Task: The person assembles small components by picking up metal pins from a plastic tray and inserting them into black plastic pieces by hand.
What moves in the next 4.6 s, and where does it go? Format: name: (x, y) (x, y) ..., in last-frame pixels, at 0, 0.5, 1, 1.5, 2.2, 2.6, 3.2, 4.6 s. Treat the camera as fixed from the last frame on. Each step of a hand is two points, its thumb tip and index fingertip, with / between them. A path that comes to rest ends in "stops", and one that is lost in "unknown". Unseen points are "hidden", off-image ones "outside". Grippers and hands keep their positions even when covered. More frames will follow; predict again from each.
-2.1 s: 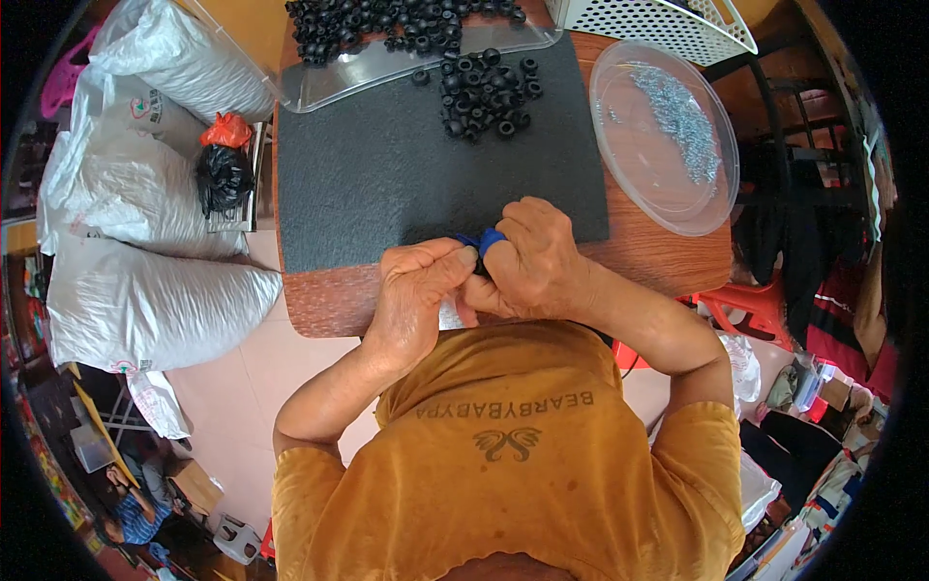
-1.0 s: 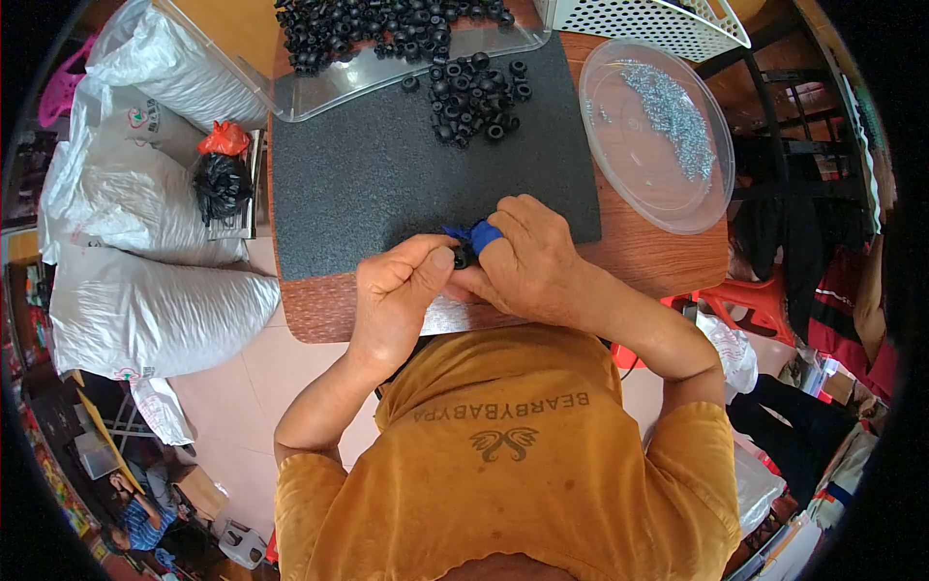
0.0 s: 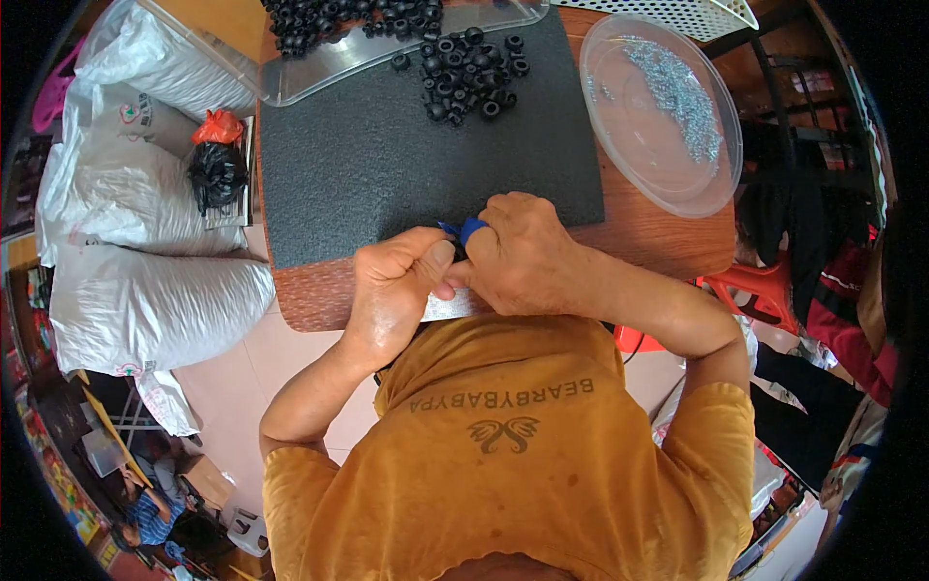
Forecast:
black plastic ring piece: (457, 251) (460, 236) (453, 224) (451, 224) (452, 203) (444, 195) (427, 197) (414, 187)
small black plastic insert: hidden hidden hidden hidden (464, 193) (470, 182) (478, 165) (478, 165)
left hand: (448, 249)/(459, 260) (454, 238)/(461, 230) (438, 220)/(443, 211) (441, 223)/(452, 217) (444, 201)/(460, 187) (440, 191)/(456, 184) (420, 192)/(434, 184) (402, 184)/(422, 176)
right hand: (466, 276)/(491, 258) (457, 257)/(491, 246) (454, 261)/(493, 240) (465, 220)/(487, 214) (476, 182)/(483, 184) (488, 157)/(508, 161) (511, 76)/(534, 78) (437, 133)/(440, 114)

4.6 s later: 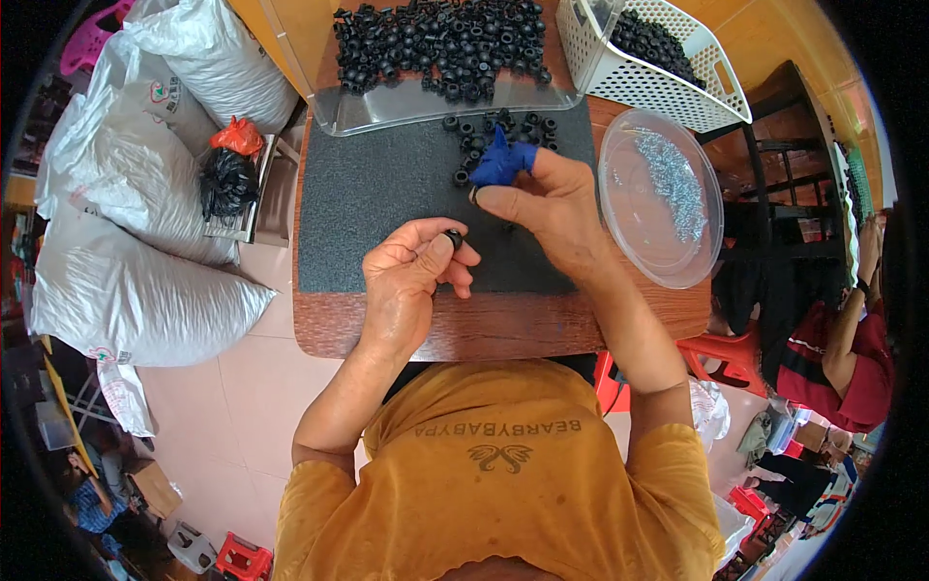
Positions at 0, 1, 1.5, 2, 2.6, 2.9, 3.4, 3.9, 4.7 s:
black plastic ring piece: (453, 238) (469, 258) (468, 260) (466, 267) (472, 270) (472, 268) (486, 270) (484, 279) (482, 292)
small black plastic insert: (475, 193) (482, 245) (480, 253) (477, 263) hidden hidden hidden hidden hidden
left hand: (445, 234)/(460, 230) (471, 264)/(474, 243) (474, 269)/(469, 242) (470, 271)/(471, 252) (474, 274)/(477, 257) (475, 271)/(478, 256) (478, 269)/(484, 261) (476, 272)/(476, 270) (473, 281)/(482, 305)
right hand: (484, 196)/(488, 179) (495, 250)/(502, 239) (491, 259)/(499, 246) (491, 265)/(498, 252) (497, 271)/(512, 253) (497, 272)/(511, 254) (502, 281)/(511, 258) (477, 294)/(503, 289) (484, 309)/(508, 303)

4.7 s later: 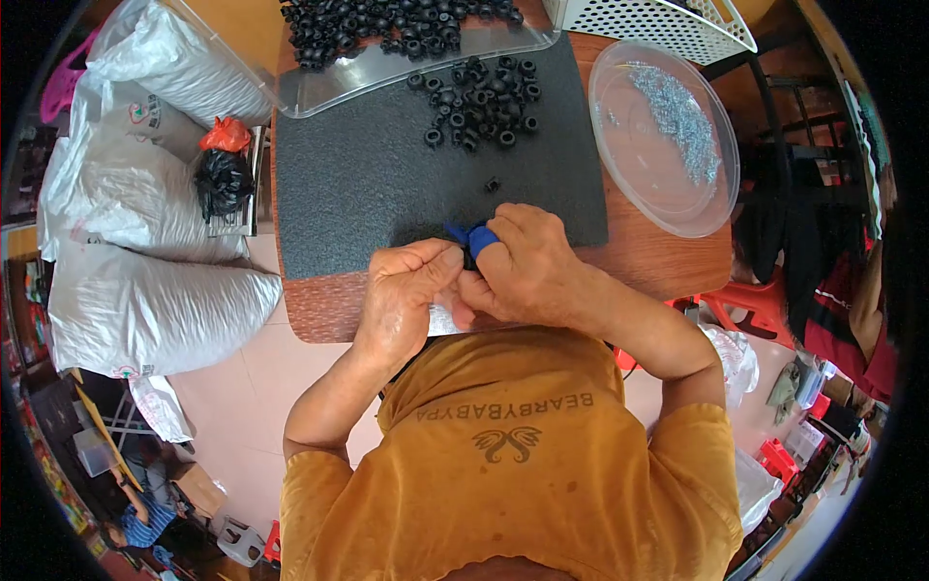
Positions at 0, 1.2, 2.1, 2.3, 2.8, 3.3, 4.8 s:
black plastic ring piece: (469, 259) hidden (458, 256) (459, 264) (460, 268) hidden (442, 276)
left hand: (456, 248)/(470, 274) (452, 251)/(459, 250) (444, 246)/(448, 242) (440, 248)/(449, 251) (439, 262)/(456, 265) (457, 268)/(470, 289) (430, 262)/(442, 276)
right hand: (476, 276)/(499, 268) (470, 278)/(491, 265) (447, 279)/(478, 259) (450, 282)/(484, 264) (461, 284)/(494, 271) (464, 294)/(502, 285) (445, 307)/(487, 287)

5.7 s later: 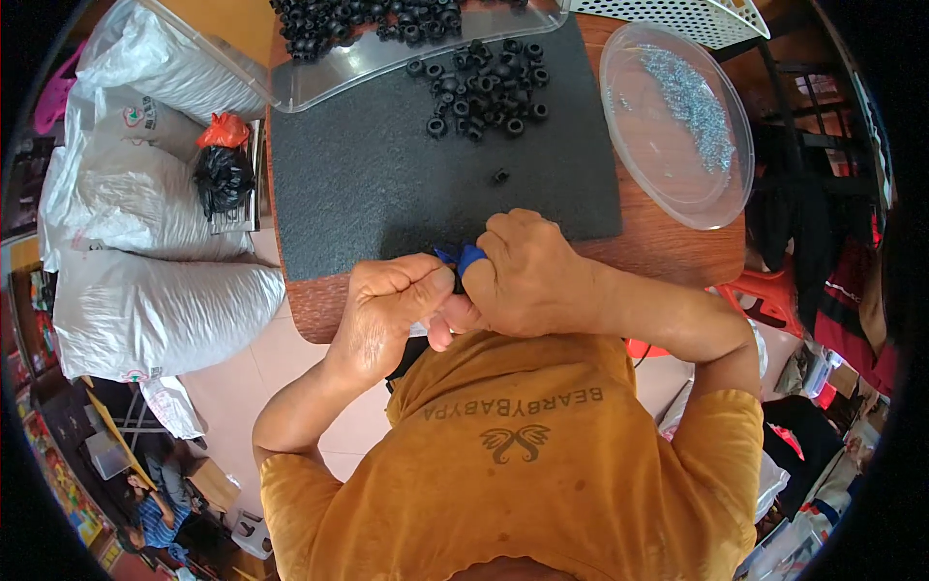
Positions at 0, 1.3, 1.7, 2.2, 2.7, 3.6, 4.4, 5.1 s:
black plastic ring piece: (456, 282) (454, 243) (448, 233) (447, 234) (444, 238) (441, 237) (444, 230) (459, 236)
left hand: (444, 269)/(455, 305) (442, 241)/(447, 233) (440, 240)/(440, 233) (453, 241)/(447, 224) (443, 245)/(447, 221) (435, 236)/(446, 221) (436, 232)/(447, 217) (449, 232)/(458, 225)
right hand: (459, 302)/(501, 284) (446, 275)/(480, 253) (455, 224)/(487, 236) (456, 211)/(470, 213) (462, 219)/(480, 224) (466, 234)/(463, 219) (466, 227)/(469, 220) (472, 235)/(475, 222)

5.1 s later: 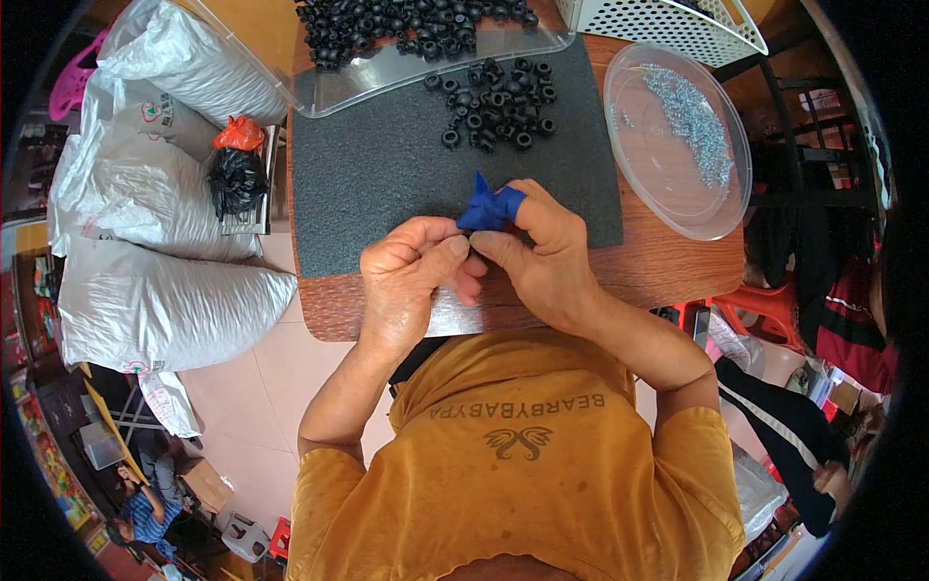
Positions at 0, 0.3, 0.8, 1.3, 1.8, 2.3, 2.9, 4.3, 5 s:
left hand: (459, 238)/(468, 232) (453, 236)/(459, 233) (455, 239)/(462, 236) (455, 254)/(470, 272) (462, 245)/(475, 278) (399, 157)/(398, 141) (384, 154)/(360, 39) (214, 527)/(160, 449) (77, 405)/(26, 246)
right hand: (481, 241)/(484, 229) (471, 264)/(498, 236) (465, 268)/(491, 256) (474, 284)/(497, 270) (482, 282)/(508, 274) outside (885, 247)/(839, 180) unknown

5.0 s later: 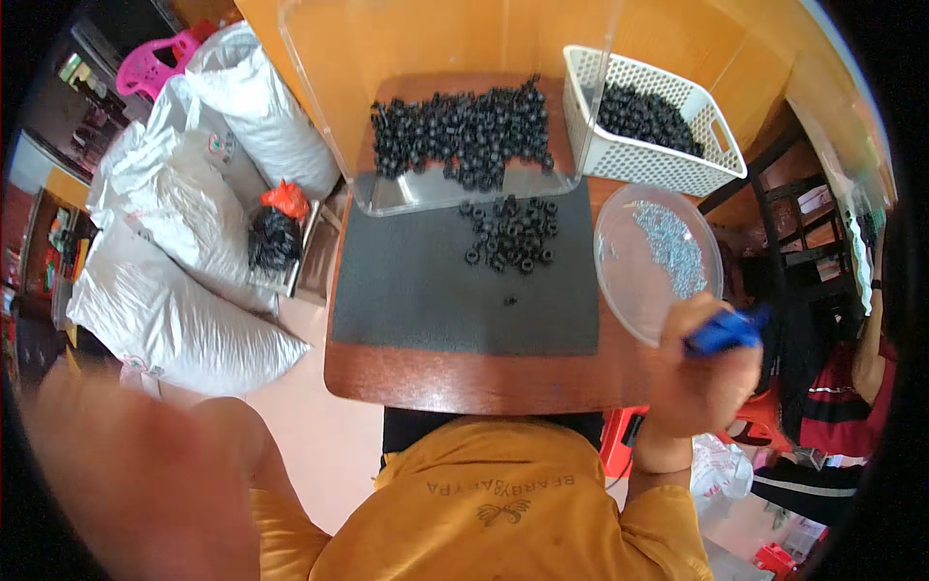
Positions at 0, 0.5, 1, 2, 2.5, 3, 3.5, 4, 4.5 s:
black plastic ring piece: (472, 257) (472, 257) (472, 257) (489, 255) (491, 280) (493, 312) (499, 332) (490, 355) (484, 329)
left hand: (278, 297)/(267, 197) (441, 136)/(411, 106) (456, 137)/(437, 113) (489, 272)/(487, 247) (489, 285)/(483, 277) (494, 319)/(491, 298) (491, 341)/(502, 320) (493, 364)/(494, 344) (493, 338)/(489, 323)
right hand: (738, 349)/(706, 322) (554, 173)/(568, 158) (518, 130)/(525, 119) (573, 244)/(587, 243) (545, 306)/(550, 292) (505, 321)/(512, 309) (512, 337)/(517, 330) (507, 354)/(509, 353) (594, 301)/(605, 301)

